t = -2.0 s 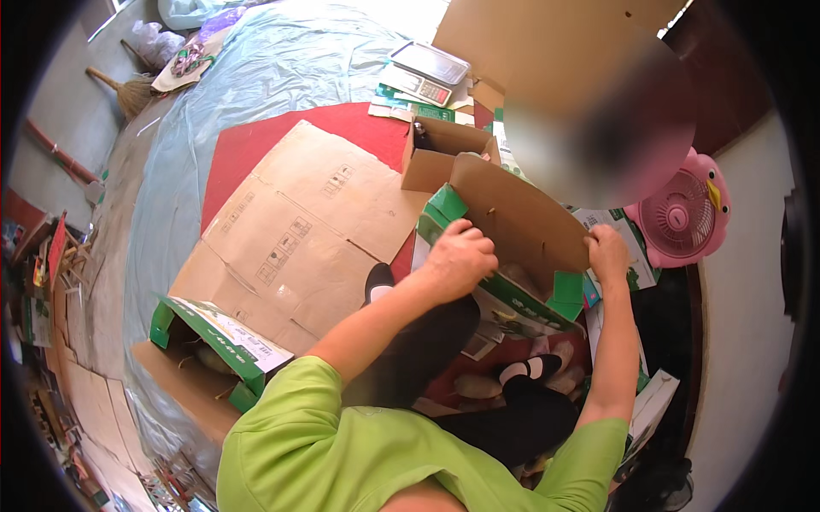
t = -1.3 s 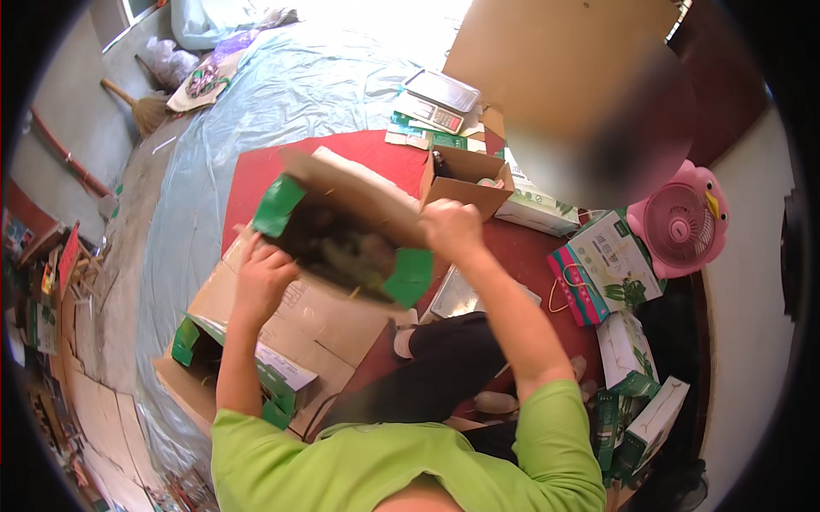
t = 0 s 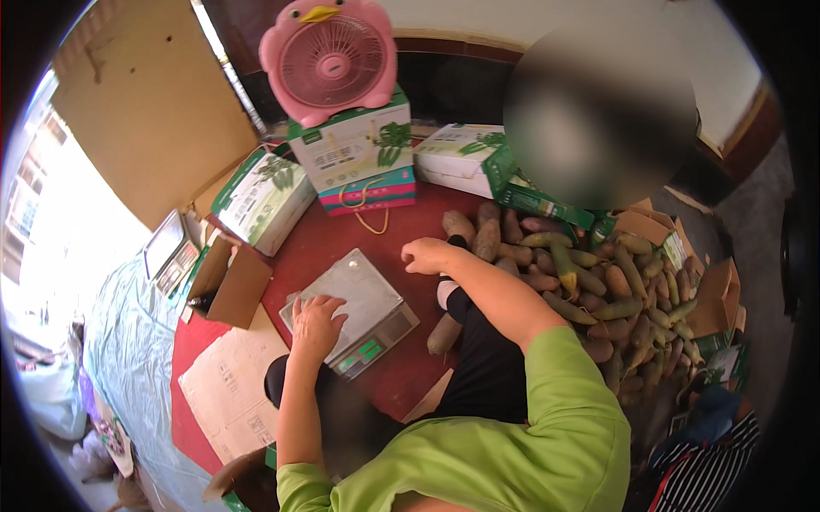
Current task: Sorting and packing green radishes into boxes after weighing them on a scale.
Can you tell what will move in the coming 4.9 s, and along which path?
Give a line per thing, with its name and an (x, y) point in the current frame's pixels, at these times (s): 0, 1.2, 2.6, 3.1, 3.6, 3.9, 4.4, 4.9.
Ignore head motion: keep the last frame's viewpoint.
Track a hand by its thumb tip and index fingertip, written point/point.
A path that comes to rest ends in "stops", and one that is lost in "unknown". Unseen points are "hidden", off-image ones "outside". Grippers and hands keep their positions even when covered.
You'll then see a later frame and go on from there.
green and white gift carton: (463, 159) (463, 159) (463, 159) (475, 159) (474, 168) (474, 178) (476, 180) (491, 184)
left hand: (342, 324)/(340, 310) (356, 330)/(352, 317) (331, 340)/(325, 328) (333, 338)/(329, 325) (333, 336)/(330, 322) stops
right hand: (411, 270)/(409, 262) (444, 235)/(445, 226) (476, 193)/(494, 167) (470, 188)/(487, 160) (446, 226)/(456, 192) (451, 235)/(453, 220) (506, 200)/(508, 198) (520, 165)/(520, 167)

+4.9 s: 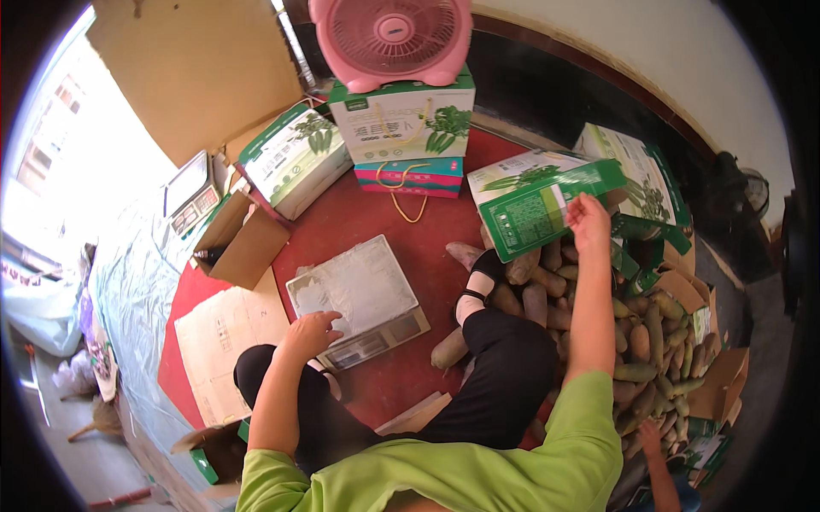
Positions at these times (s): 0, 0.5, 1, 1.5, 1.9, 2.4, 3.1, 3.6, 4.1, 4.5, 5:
green and white gift carton: (545, 201) (548, 207) (330, 204) (327, 276) (312, 277) (319, 283) (326, 282) (336, 277) (342, 281) (333, 278) (326, 278)
left hand: (339, 334)/(339, 316) (334, 339)/(333, 320) (327, 341)/(325, 321) (322, 342)/(320, 323) (274, 307)/(255, 283) (275, 318)/(276, 313) (275, 326)/(275, 319) (273, 319)/(275, 307) (270, 313)/(269, 303) (261, 309)/(259, 299) (257, 308)/(254, 299)
right hand: (585, 194)/(584, 196) (576, 166)/(576, 162) (429, 202)/(428, 187) (433, 243)/(431, 239) (436, 235)/(431, 229) (432, 220)/(426, 221) (421, 217)/(418, 216) (550, 232)/(540, 223) (509, 425)/(510, 425) (501, 418)/(501, 415) (506, 413)/(506, 411)

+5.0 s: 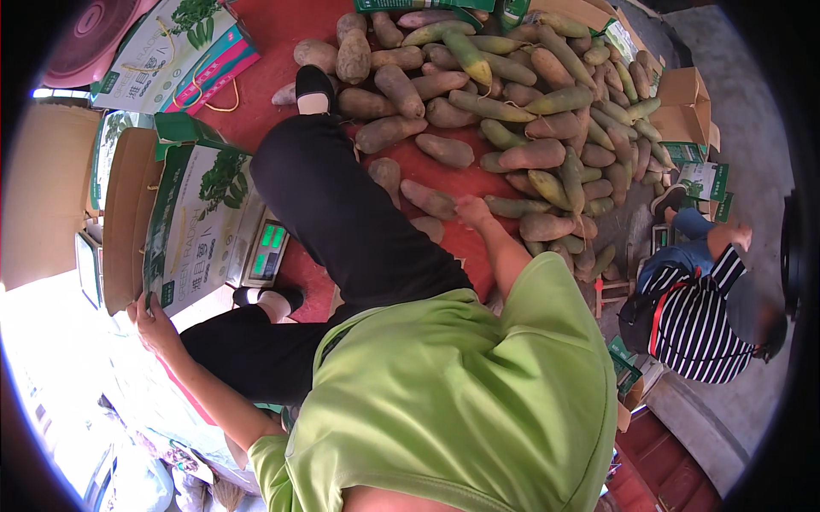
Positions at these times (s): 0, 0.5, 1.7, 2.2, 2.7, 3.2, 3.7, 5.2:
green and white gift carton: (182, 218) (186, 213) (183, 212) (167, 220) (161, 226) (174, 240) (171, 225) (190, 217)
long dusty green radish: (491, 108) (491, 108) (461, 117) (461, 150) (296, 42) (137, 270) hidden hidden
left hand: (152, 295)/(147, 290) (155, 291)/(149, 289) (159, 298)/(154, 291) (159, 291)/(158, 283) (162, 292)/(161, 285) (168, 298)/(166, 286) (165, 293)/(162, 284) (159, 288)/(152, 283)
right hand: (458, 210)/(457, 208) (497, 156)/(498, 154) (492, 137)/(494, 119) (483, 171)/(492, 150) (361, 54)/(351, 14) (148, 226)/(140, 222) (149, 203)/(134, 186) (493, 224)/(493, 219)

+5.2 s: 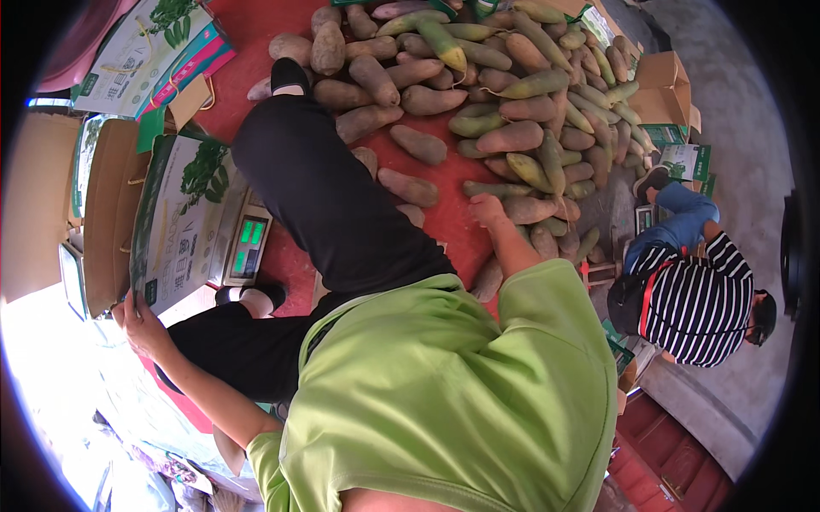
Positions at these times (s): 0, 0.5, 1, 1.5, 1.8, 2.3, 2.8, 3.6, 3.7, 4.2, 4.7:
green and white gift carton: (167, 215) (166, 214) (160, 216) (151, 220) (141, 221) (139, 231) (147, 235) (158, 209) (158, 206) (165, 205) (165, 203)
slender green radish: (552, 164) (552, 164) (543, 163) (548, 144) (456, 28) (106, 121) (128, 242) hidden hidden hidden hidden
right hand: (473, 209)/(472, 204) (556, 196)/(568, 197) (546, 200)/(546, 200) (566, 123)/(561, 127) (501, 23)/(495, 28) (53, 107)/(60, 113) (100, 189)/(101, 179) (476, 143)/(474, 143) (474, 141)/(473, 140) (470, 87)/(470, 86) (465, 76)/(465, 77)

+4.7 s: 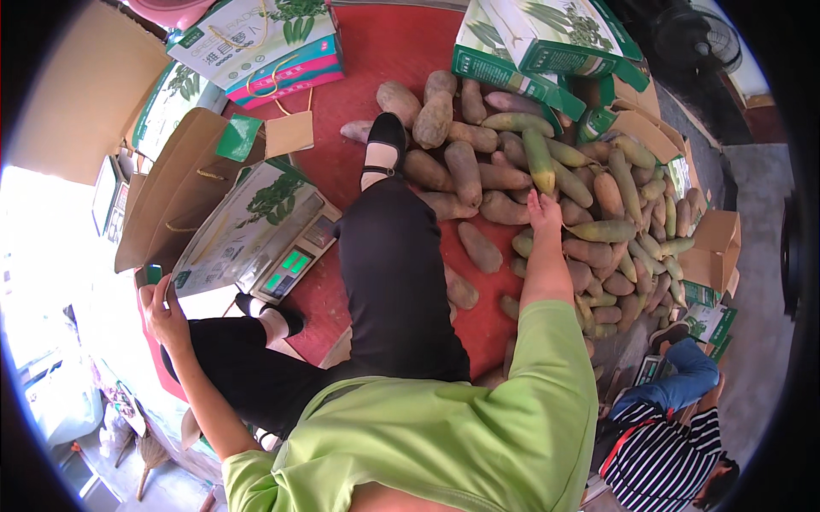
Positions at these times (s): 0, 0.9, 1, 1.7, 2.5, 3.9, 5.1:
green and white gift carton: (224, 211) (196, 215) (194, 216) (181, 237) (188, 234) (224, 213) (222, 210)
green radish with yellow end: (539, 160) (550, 218) (549, 219) (362, 102) (178, 237) hidden hidden
thick reddish-brown radish: (587, 252) (587, 252) (587, 252) (587, 252) (587, 252) (568, 271) (554, 277)
left hand: (169, 286)/(168, 277) (174, 285)/(173, 276) (174, 284)/(174, 275) (183, 295)/(184, 287) (183, 293)/(181, 284) (174, 277)/(170, 269) (170, 277)/(165, 272)
right hand: (542, 193)/(541, 192) (569, 219)/(575, 212) (572, 216)/(577, 208) outside (173, 184)/(172, 176) (527, 269)/(528, 263) (559, 261)/(559, 254)

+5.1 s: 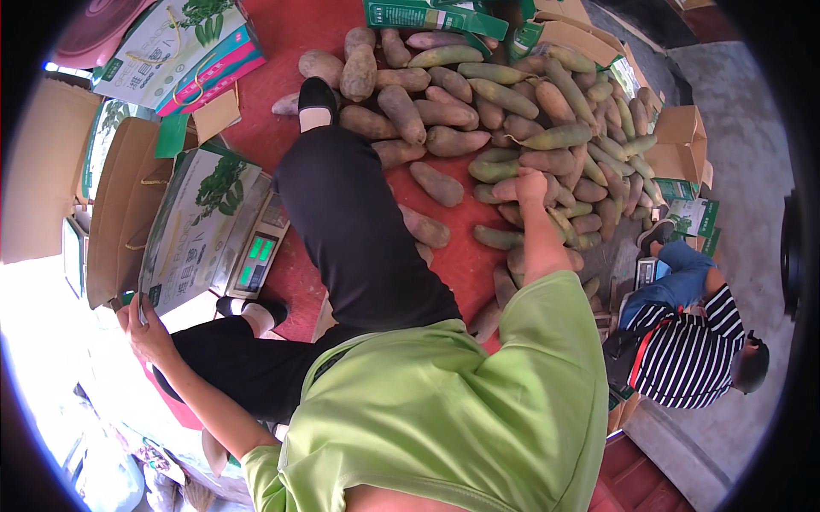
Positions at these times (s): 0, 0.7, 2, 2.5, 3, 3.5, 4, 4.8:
green and white gift carton: (173, 220) (171, 221) (150, 244) (149, 250) (163, 237) (167, 229) (172, 226) (176, 227)
pale green radish: (555, 192) (547, 191) (109, 154) (89, 260) hidden hidden hidden hidden
thick reddish-brown radish: (515, 189) (487, 216) (487, 216) (487, 216) (487, 216) (487, 216) (485, 224) (441, 261)
right hand: (518, 177)/(516, 171) (519, 204)/(521, 209) outside (61, 175)/(57, 179) (100, 211)/(98, 201) (473, 186)/(472, 190) (506, 229)/(506, 224) (469, 247)/(465, 249)

